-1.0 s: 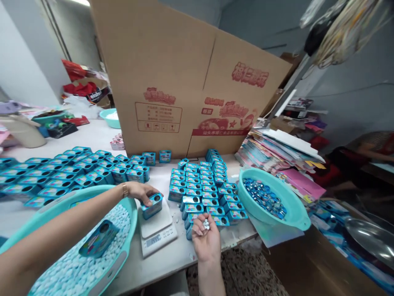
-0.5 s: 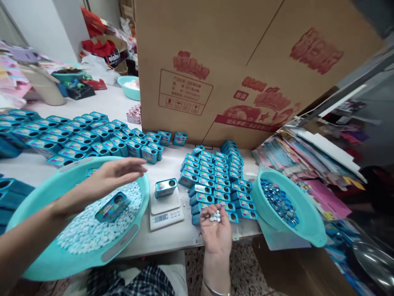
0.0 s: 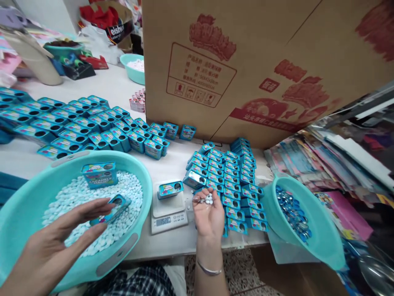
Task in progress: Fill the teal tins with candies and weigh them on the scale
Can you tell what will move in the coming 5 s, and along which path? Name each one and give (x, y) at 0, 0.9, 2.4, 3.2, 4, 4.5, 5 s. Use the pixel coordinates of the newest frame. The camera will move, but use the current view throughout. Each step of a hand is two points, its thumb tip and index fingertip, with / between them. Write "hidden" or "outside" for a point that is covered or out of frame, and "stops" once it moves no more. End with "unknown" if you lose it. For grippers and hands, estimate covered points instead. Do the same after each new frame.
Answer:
teal candy tin: (188, 132) (188, 132) hidden (173, 170) (165, 182) stops
handful of pale candies: (207, 199) (200, 189) (244, 214) (243, 232) (257, 264) (251, 263) (206, 222)
left hand: (108, 224)/(111, 201) (191, 190)/(190, 189) unknown
right hand: (214, 191)/(213, 191) (207, 180)/(205, 183) (249, 207)/(248, 208) (251, 223)/(252, 226) (266, 254)/(267, 257) (262, 254)/(261, 256) (210, 209)/(210, 210)

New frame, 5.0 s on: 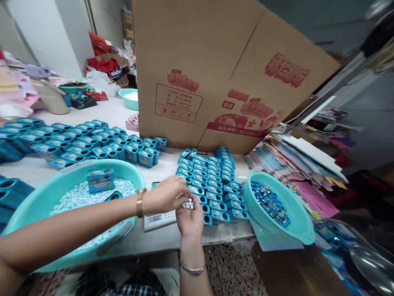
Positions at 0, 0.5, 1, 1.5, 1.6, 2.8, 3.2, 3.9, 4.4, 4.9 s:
teal candy tin: (156, 186) (162, 191) (169, 189) (181, 185) (179, 184) (167, 179) (163, 186) stops
handful of pale candies: (188, 205) (190, 185) (185, 184) (186, 185) (186, 186) (189, 178) (209, 192) (217, 206) (212, 197) (189, 190)
left hand: (190, 198)/(189, 198) (159, 189)/(163, 170) (160, 185)/(164, 179) (175, 181)/(187, 181) (175, 181)/(187, 180) (168, 181)/(167, 171) (164, 190)/(164, 171) unknown
right hand: (191, 194)/(191, 194) (196, 178)/(194, 180) (192, 176)/(191, 178) (190, 177)/(188, 178) (192, 178)/(190, 179) (194, 171)/(193, 172) (216, 183)/(214, 185) (220, 195)/(221, 198) (215, 187)/(214, 190) (196, 178)/(194, 181)

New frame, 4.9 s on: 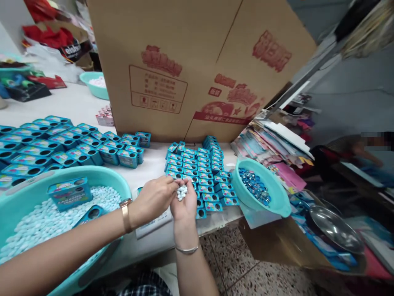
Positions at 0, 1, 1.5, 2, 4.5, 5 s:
teal candy tin: (143, 139) (143, 139) (143, 139) (143, 139) (150, 128) (153, 194)
handful of pale candies: (182, 192) (202, 202) (214, 206) (222, 214) (220, 210) (205, 217)
left hand: (176, 191)/(179, 191) (157, 186)/(156, 168) (166, 189)/(170, 176) (183, 193)/(180, 187) (151, 129)/(149, 124) (155, 203)/(152, 185)
right hand: (188, 178)/(187, 182) (208, 189)/(209, 192) (219, 194)/(221, 197) (228, 202)/(229, 206) (224, 198)/(227, 200) (208, 202)/(210, 205)

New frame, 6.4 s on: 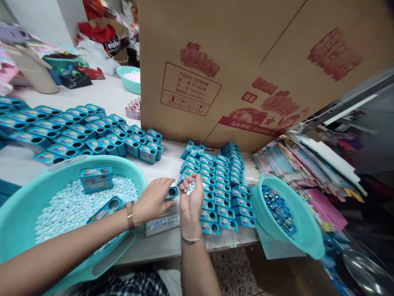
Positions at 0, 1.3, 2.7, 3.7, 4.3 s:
handful of pale candies: (190, 187) (189, 187) (186, 188) (183, 185) (201, 188)
left hand: (174, 201)/(177, 183) (171, 192)/(176, 181) (169, 198)/(176, 186) stops
right hand: (199, 174)/(195, 176) (198, 175)/(195, 178) (195, 175)/(191, 176) (192, 175)/(187, 176) (209, 177)/(206, 179)

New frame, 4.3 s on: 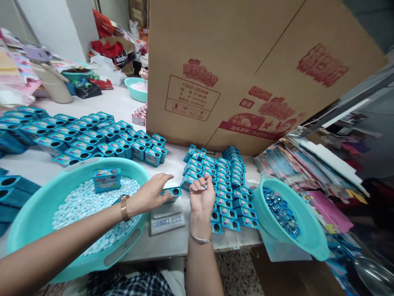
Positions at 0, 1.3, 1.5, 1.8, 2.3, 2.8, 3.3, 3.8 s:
teal candy tin: (171, 194) (169, 194) (169, 194) (170, 194) (169, 195) (172, 194) (174, 189) (182, 162)
handful of pale candies: (204, 186) (205, 190) (199, 187) (190, 186) (217, 191) (225, 198) (232, 204) hidden
left hand: (173, 195)/(175, 178) (168, 193)/(171, 181) (167, 193)/(170, 182) (166, 192)/(169, 187) (167, 190)/(169, 187) (174, 188)/(173, 192) (175, 189)/(176, 184) (189, 154)/(190, 146)
right hand: (211, 176)/(208, 178) (210, 180)/(208, 181) (205, 178)/(201, 180) (198, 176)/(193, 177) (222, 181)/(219, 184) (236, 191)/(235, 193) (238, 194)/(237, 196) (242, 195)/(242, 197)

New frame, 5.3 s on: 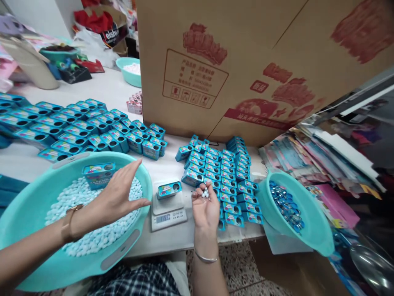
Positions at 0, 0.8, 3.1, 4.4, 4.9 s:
handful of pale candies: (205, 193) (198, 182) (132, 186) (204, 187) (194, 178)
left hand: (149, 199)/(142, 161) (163, 198)/(168, 178) unknown
right hand: (210, 185)/(209, 185) (204, 173)/(203, 173) (140, 174)/(140, 175) (211, 174)/(208, 178) (203, 164)/(197, 168)

